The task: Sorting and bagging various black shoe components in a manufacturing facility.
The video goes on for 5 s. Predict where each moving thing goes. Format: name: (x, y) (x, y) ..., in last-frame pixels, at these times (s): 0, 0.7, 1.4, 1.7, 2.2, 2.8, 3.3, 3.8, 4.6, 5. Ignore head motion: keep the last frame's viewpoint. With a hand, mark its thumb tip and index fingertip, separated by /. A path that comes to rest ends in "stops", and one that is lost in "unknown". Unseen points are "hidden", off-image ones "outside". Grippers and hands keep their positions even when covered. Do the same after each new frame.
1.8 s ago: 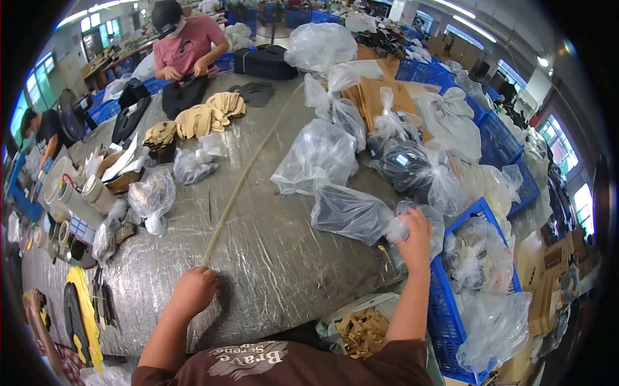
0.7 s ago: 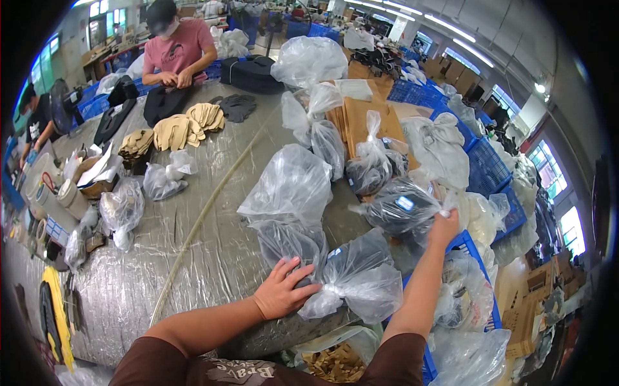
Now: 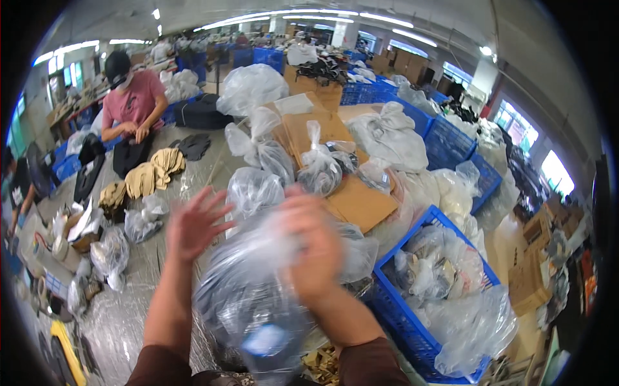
knotted clear bag bundle of dark gray pieces: (350, 253) (302, 213) stops
clear bag of black panels with pink and blue labels: (256, 304) (214, 315) (214, 323) (218, 326) (220, 322) (220, 322) (216, 329) (219, 338) (229, 335) (226, 339)
clear bag of black panels with blue label: hidden (256, 270) (243, 265) (248, 264) (248, 259) (248, 259) (239, 258) (245, 287) (261, 263) (250, 268)
small clear bag with blue label: (375, 176) (375, 176) (375, 176) (414, 172) (234, 166) (236, 232) (208, 230) stops
small knotted clear bag of gray parts: (145, 220) (145, 220) (145, 220) (145, 220) (147, 218) (226, 178) (209, 183) stops
left hand: (187, 203)/(217, 192) (176, 288)/(186, 286) (196, 299)/(200, 292) (198, 295)/(203, 292) (147, 221)/(139, 216) (224, 186)/(218, 182) (198, 303)/(194, 275) (202, 294)/(196, 286) (225, 298)/(222, 280) (218, 307)/(212, 291)
right hand: (277, 242)/(282, 228) (327, 207)/(328, 194) (377, 190)/(390, 182) (405, 183)/(407, 183) (268, 144)/(263, 144) (252, 222)/(250, 216) (246, 305)/(229, 258) (228, 273)/(212, 263) (232, 287)/(230, 278) (235, 304)/(232, 293)

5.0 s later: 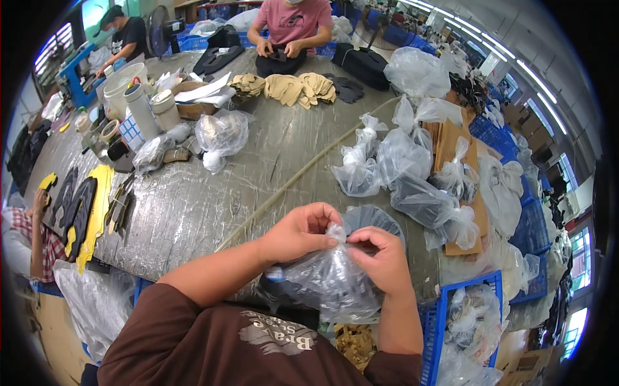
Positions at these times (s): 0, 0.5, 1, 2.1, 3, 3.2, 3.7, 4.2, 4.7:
clear bag of black panels with pink and blue labels: (305, 276) (294, 286) (297, 267) (291, 278) (289, 276) (288, 265) (287, 273) (284, 252) (326, 244)
clear bag of black panels with blue label: (373, 227) (379, 247) (377, 242) (382, 254) (382, 258) (352, 272) (363, 271) (421, 236) (421, 240)
small clear bag with blue label: (357, 174) (357, 174) (357, 174) (357, 174) (357, 174) (357, 174) (357, 174) (357, 174) (355, 161)
left hand: (335, 246)/(340, 228) (320, 265)/(323, 254) (310, 270)/(314, 260) (312, 259)/(312, 253) (322, 257)/(316, 254) (310, 221)/(312, 219) (302, 241)/(309, 232) (272, 193)/(281, 186) (345, 178)/(343, 164)
right hand: (351, 251)/(353, 240) (337, 258)/(339, 249) (336, 259)/(335, 251) (332, 245)/(336, 241) (341, 238)/(340, 233) (369, 227)/(366, 214) (371, 252)/(374, 230) (453, 224)/(461, 219) (333, 217)/(345, 201)

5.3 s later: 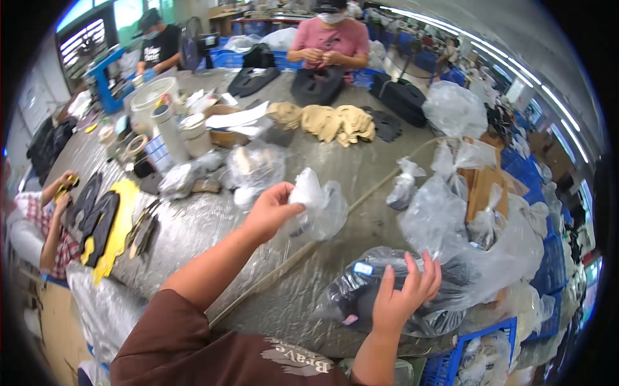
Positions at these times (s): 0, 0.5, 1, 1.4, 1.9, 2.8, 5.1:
small clear bag with blue label: (316, 207) (238, 306) (231, 303) (231, 266) (275, 276) (231, 251) (233, 242)
left hand: (302, 208)/(301, 197) (229, 286)/(249, 264) (243, 303)/(257, 272) (209, 252)/(214, 237) (179, 231)/(171, 213) (178, 267)/(165, 251) unknown
right hand: (387, 268)/(405, 257) (270, 263)/(271, 256) (272, 281)/(276, 271) (315, 280)/(326, 258) (287, 285)/(284, 273) (270, 285)/(269, 274) unknown

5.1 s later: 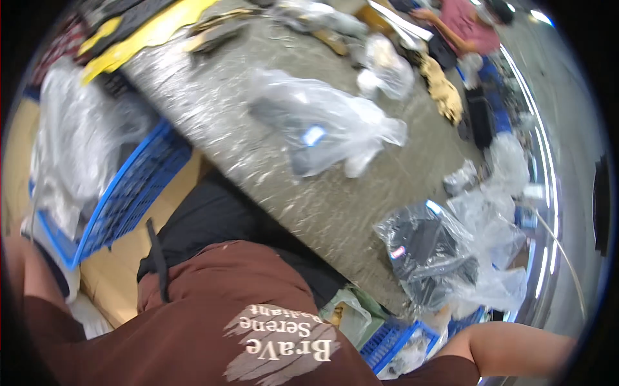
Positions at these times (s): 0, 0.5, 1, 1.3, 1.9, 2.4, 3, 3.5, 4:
long thin beige strip: hidden (483, 375) (445, 363) (415, 347) (361, 353) (335, 364) (320, 368) (322, 368) hidden

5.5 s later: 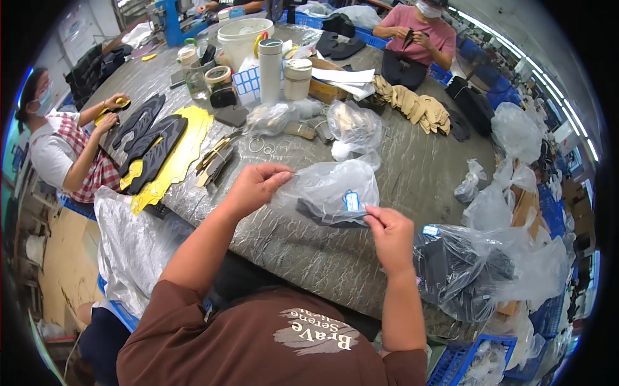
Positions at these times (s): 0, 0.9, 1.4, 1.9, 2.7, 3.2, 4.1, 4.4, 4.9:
small clear bag with blue label: (329, 195) (385, 166) (405, 217) (498, 298) hidden hidden hidden hidden hidden
stack of black angled shoe pieces: (324, 214) (383, 203) (379, 240) (375, 267) (350, 268) (350, 247) (324, 224) (330, 226) (318, 237)
left hand: (289, 188)/(290, 176) (365, 81)/(356, 78) (364, 201)/(374, 163) (370, 272)/(388, 263) (329, 260)/(341, 252) (338, 252)/(338, 240) (304, 203)/(305, 186) (318, 240)/(329, 217) (277, 135)/(275, 115)
right hand: (368, 220)/(368, 210) (476, 130)/(472, 142) (440, 215)/(449, 198) (486, 304)/(501, 310) (353, 276)/(377, 252) (347, 259)/(354, 249) (329, 235)/(333, 223) (319, 254)/(336, 221) (316, 259)/(338, 226)

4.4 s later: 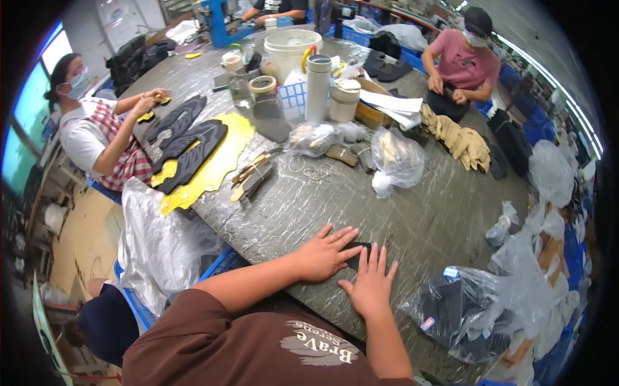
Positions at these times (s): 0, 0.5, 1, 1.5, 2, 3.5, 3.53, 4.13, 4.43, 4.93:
stack of black angled shoe pieces: (358, 255) (344, 265) (355, 266) (361, 271) (362, 271) (361, 265) stops
elongated knotted clear bag of small parts: (322, 137) (322, 137) (323, 139) (289, 123) (293, 150) stops
rubber-banded bundle of gray strips: hidden hidden hidden hidden hidden (333, 302) (332, 301) (346, 303) stops
left hand: (343, 268)/(358, 247) (316, 156)/(315, 135) (303, 155)/(305, 151) (266, 133)/(274, 129) (318, 140)/(320, 138) (316, 307)/(318, 297) (316, 307)/(318, 297) (319, 305)/(325, 295) (323, 290)/(329, 292) (322, 288)/(329, 290)
right hand: (343, 282)/(364, 251) (339, 286)/(366, 257) (351, 280)/(376, 261) (359, 283)/(379, 265) (362, 282)/(380, 267) (335, 309)/(340, 299) (335, 308)/(340, 299) (349, 308)/(355, 300) stops

